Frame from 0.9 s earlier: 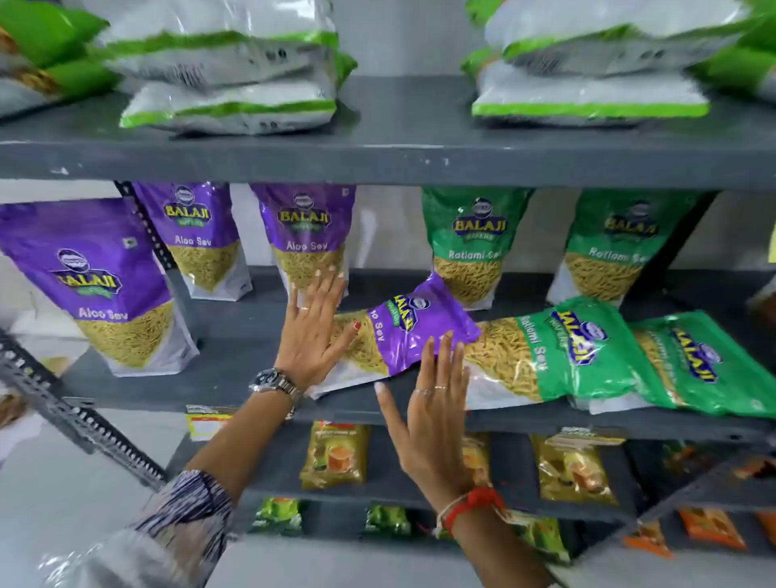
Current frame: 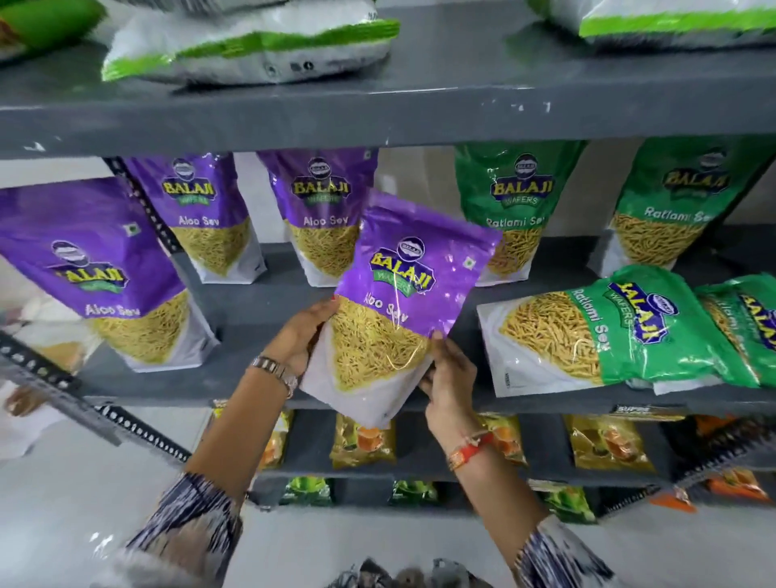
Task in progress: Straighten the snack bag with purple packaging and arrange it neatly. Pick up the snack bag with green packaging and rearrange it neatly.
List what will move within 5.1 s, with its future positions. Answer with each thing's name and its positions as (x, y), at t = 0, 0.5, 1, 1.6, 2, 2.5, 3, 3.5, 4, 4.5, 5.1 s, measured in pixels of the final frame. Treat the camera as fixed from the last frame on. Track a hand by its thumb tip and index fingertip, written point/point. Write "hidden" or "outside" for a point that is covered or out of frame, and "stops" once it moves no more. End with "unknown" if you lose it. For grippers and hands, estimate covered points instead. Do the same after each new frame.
purple Aloo Sev snack bag: (390, 306) (346, 294) (297, 274) (289, 275) stops
green Ratlami Sev snack bag: (600, 333) (600, 333) (600, 333) (600, 333) (583, 333) (584, 334) (561, 301) (512, 258) (521, 267) stops
green Ratlami Sev snack bag: (736, 333) (736, 333) (736, 333) (736, 333) (736, 333) (736, 333) (736, 333) (736, 333) (736, 333) (726, 337) (774, 348)
left hand: (340, 305)/(355, 309) (270, 341)/(277, 343) (250, 302)/(252, 301) (294, 324)/(273, 307) (534, 262)/(525, 271) (555, 382)/(534, 331) (545, 415)/(517, 334) (494, 337)/(465, 273) (547, 326)/(528, 302) (698, 319)/(652, 319) (771, 447)/(754, 389)
right hand: (432, 333)/(419, 332) (416, 313)/(395, 317) (355, 276)/(341, 277) (450, 330)/(459, 317) (553, 365)/(567, 375) (558, 380)/(575, 358) (586, 405)/(582, 345) (524, 325)/(537, 284) (665, 351)/(713, 341) (712, 371)/(697, 361) outside

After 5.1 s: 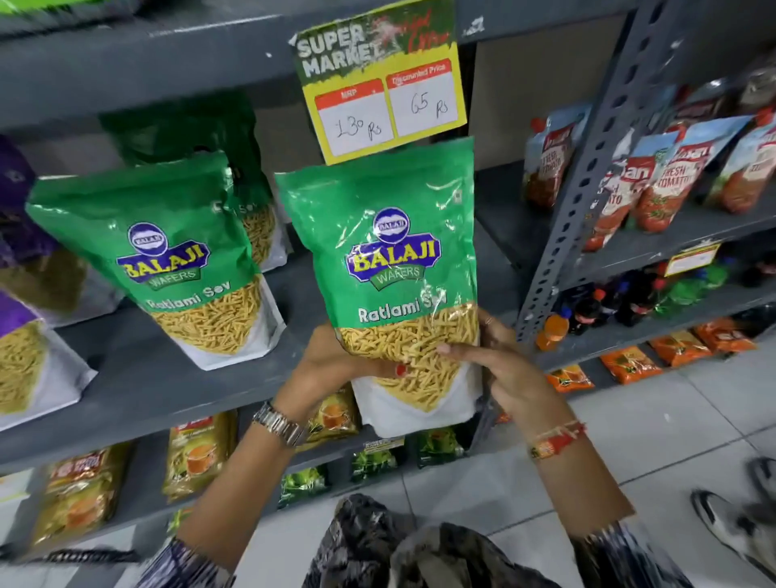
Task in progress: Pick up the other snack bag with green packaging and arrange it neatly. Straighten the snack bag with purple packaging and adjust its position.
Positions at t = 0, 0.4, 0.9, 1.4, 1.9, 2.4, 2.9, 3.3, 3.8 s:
purple Aloo Sev snack bag: (27, 358) (27, 358) (27, 358) (27, 358) (27, 358) (27, 358) (27, 358) (27, 358) outside
green Ratlami Sev snack bag: (176, 267) (176, 267) (176, 267) (176, 267) (176, 267) (188, 272) (215, 260) stops
green Ratlami Sev snack bag: (394, 289) (396, 256) (396, 223) (411, 217) stops
left hand: (398, 376)/(390, 327) (393, 322)/(370, 291) (388, 287)/(360, 250) (404, 300)/(378, 261) (266, 347)/(251, 336) (158, 311)/(166, 292) (127, 343)/(121, 322) outside outside
right hand: (435, 359)/(439, 314) (424, 313)/(432, 280) (417, 278)/(425, 243) (413, 294)/(435, 250) (351, 317)/(382, 280) (227, 331)/(249, 286) (244, 331)/(287, 298) (60, 381)/(97, 340) (15, 375)/(58, 338)

